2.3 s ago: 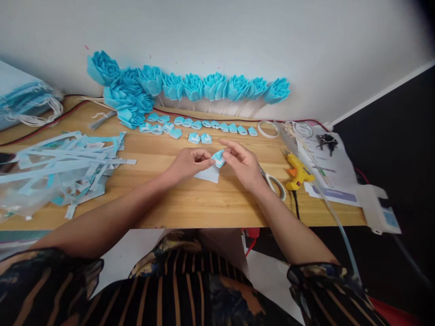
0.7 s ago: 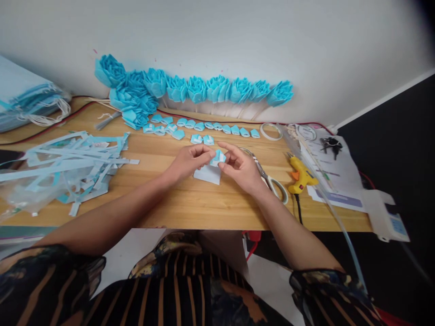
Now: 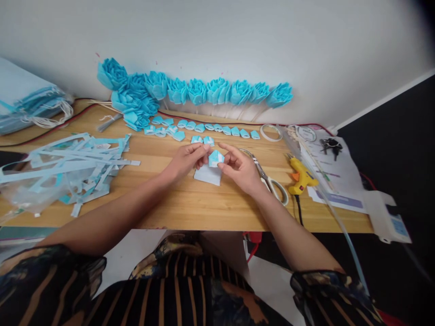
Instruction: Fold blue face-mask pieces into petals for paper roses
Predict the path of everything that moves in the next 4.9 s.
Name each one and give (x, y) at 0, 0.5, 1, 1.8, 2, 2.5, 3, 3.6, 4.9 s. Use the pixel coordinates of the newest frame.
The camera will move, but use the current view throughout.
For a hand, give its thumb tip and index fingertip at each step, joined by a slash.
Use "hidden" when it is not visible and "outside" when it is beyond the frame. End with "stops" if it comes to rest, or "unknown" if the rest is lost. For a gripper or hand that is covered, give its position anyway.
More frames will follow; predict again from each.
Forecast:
folded blue mask petal: (215, 159) (217, 157) (220, 158) (220, 164) (220, 164) (219, 164) (222, 169) (219, 158) (219, 163)
left hand: (213, 147)/(207, 161) (216, 162)/(210, 164) (216, 159)/(210, 163) (216, 160)/(213, 162) (215, 161)/(212, 162) (217, 163)/(213, 167) (219, 168)/(213, 172) (217, 163)/(209, 167) (215, 160)/(210, 166)
right hand: (218, 165)/(216, 144) (223, 157)/(220, 144) stops

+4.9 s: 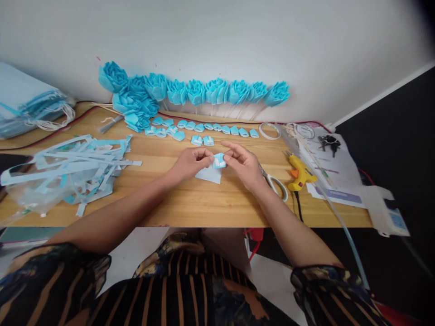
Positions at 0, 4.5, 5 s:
folded blue mask petal: (219, 161) (186, 140) (186, 140)
right hand: (223, 156)/(219, 144) (217, 167)/(216, 165) (216, 170)/(215, 165)

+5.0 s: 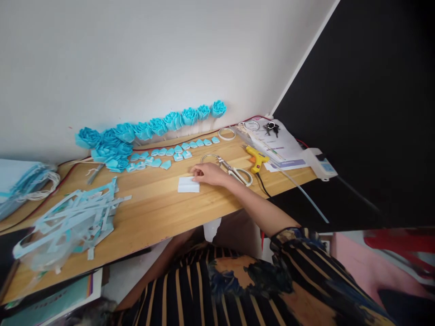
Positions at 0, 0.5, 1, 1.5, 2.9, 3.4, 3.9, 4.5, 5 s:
white and blue mask piece: (188, 184) (188, 184) (191, 180) (192, 165) (185, 169) (177, 164) (177, 164) (180, 166) (180, 163)
right hand: (194, 180)/(192, 176) (190, 177)/(185, 174) (190, 171)/(191, 174) (193, 160)/(193, 162) (187, 172)/(185, 163) (195, 159)/(190, 151) (187, 167)/(186, 167) (188, 167)/(190, 166) (189, 165)/(189, 159)

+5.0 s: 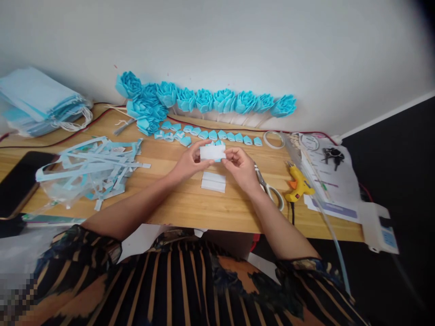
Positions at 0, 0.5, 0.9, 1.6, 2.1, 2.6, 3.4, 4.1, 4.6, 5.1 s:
left hand: (215, 162)/(212, 143) (212, 161)/(213, 144) (213, 162)/(215, 146) (217, 161)/(212, 168) (214, 157)/(210, 167) (214, 157)/(212, 166) (211, 154)/(212, 166) (211, 156)/(209, 162) (216, 160)/(210, 169) (216, 160)/(210, 170)
right hand: (222, 160)/(224, 153) (219, 163)/(219, 148) (220, 161)/(220, 148) (219, 162)/(220, 147) (222, 159)/(220, 147) (225, 157)/(221, 147) (219, 163)/(219, 147) (228, 162)/(221, 152) (220, 164)/(216, 165) (220, 164)/(218, 165)

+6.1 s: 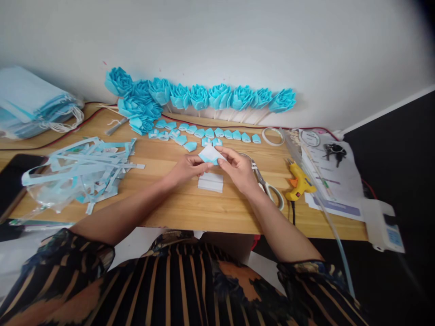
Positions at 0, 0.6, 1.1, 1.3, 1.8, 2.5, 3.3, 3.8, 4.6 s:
white and blue mask piece: (211, 155) (214, 159) (216, 160) (215, 166) (214, 166) (210, 166) stops
right hand: (217, 160)/(213, 149) (213, 164)/(213, 163) (212, 165)/(213, 159) (214, 161)/(214, 161) (217, 160)/(217, 159) (218, 164)/(213, 165) (214, 163)/(215, 163) (216, 164)/(212, 164) (219, 157)/(215, 160)

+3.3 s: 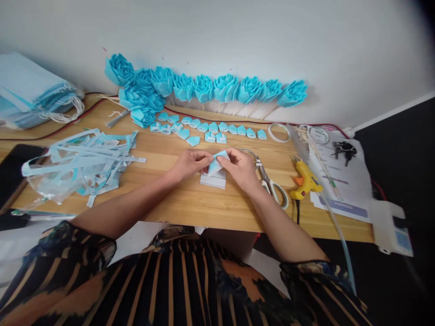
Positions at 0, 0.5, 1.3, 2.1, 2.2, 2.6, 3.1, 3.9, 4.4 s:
white and blue mask piece: (215, 162) (213, 162) (214, 161) (217, 161) (220, 158) (219, 156) (218, 157) (217, 159) (213, 151)
left hand: (217, 159)/(214, 164) (215, 155)/(210, 163) (215, 155)/(211, 161) (214, 156)/(212, 162) (214, 156)/(212, 162) (216, 156)/(212, 163) (218, 159)/(211, 162) (219, 161)/(212, 163) (214, 151)/(207, 157)
right hand: (217, 158)/(218, 158) (219, 160)/(215, 160) (223, 152)/(219, 155) (215, 161)/(221, 167) (218, 158)/(223, 165) (219, 158)/(226, 167) (218, 158)/(225, 167) (218, 158)/(225, 166) (222, 160)/(214, 154)

